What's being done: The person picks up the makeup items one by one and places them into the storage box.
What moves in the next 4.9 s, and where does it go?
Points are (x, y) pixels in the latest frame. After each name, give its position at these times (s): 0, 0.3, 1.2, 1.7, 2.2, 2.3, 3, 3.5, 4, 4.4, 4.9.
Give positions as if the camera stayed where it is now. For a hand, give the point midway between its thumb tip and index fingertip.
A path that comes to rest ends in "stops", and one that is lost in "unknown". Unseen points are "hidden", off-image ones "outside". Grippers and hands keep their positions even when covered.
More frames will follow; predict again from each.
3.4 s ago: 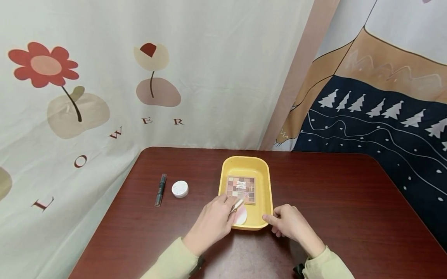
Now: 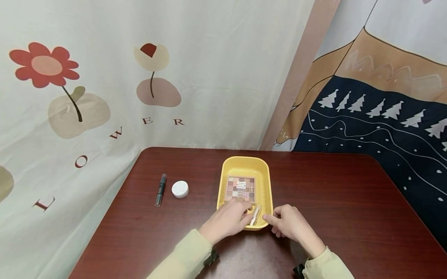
left hand: (242, 217) (241, 216) (233, 209) (230, 205) (228, 204) (227, 203) (223, 203) (218, 201) (210, 196) (201, 196) (192, 194)

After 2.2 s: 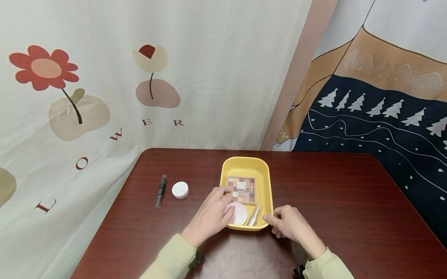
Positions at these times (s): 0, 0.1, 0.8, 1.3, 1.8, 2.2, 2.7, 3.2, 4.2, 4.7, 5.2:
left hand: (228, 204) (227, 204) (223, 203) (217, 202) (210, 197) (201, 196) (192, 194) (184, 193) (177, 192) stops

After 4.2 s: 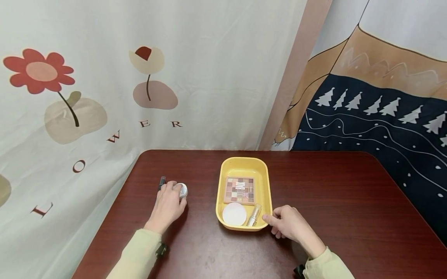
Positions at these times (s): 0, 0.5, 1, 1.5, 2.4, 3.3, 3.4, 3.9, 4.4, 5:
small round white jar: (181, 190) (181, 190) (181, 190) (181, 190) (181, 191) (186, 193) (187, 193) (190, 193) (192, 194) (195, 194)
left hand: (176, 193) (175, 191) (175, 191) (175, 192) (175, 193) (180, 195) (181, 195) (185, 196) (187, 195) (190, 195)

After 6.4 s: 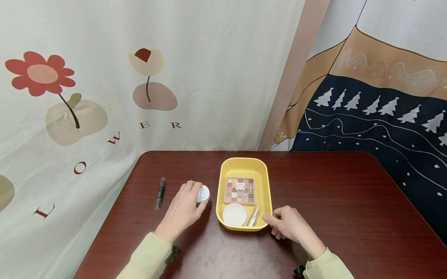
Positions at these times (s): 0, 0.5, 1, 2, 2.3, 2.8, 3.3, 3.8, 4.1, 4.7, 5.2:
small round white jar: (202, 194) (207, 194) (210, 193) (217, 195) (222, 196) (227, 199) (230, 200) (232, 203) (233, 204) (236, 206) (237, 207)
left hand: (197, 195) (203, 196) (205, 196) (213, 197) (218, 199) (222, 201) (226, 202) (228, 206) (229, 207) (233, 210) (233, 212)

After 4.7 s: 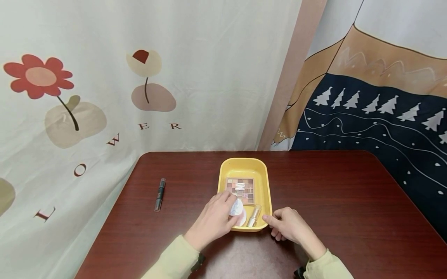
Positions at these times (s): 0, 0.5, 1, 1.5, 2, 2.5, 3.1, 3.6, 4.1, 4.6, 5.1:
left hand: (232, 210) (233, 212) (233, 212) (232, 209) (221, 200) (207, 195) (194, 194) (183, 193) (172, 196) (164, 198) (163, 199)

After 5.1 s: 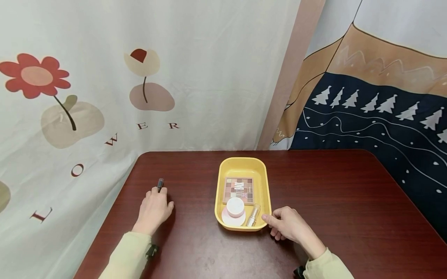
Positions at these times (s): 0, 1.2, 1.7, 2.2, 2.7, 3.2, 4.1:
black makeup stick: (160, 188) (162, 187) (166, 191) (170, 191) (175, 188) (181, 187) (195, 186)
left hand: (161, 199) (155, 197) (156, 198) (159, 197) (165, 196) (169, 196) (184, 194)

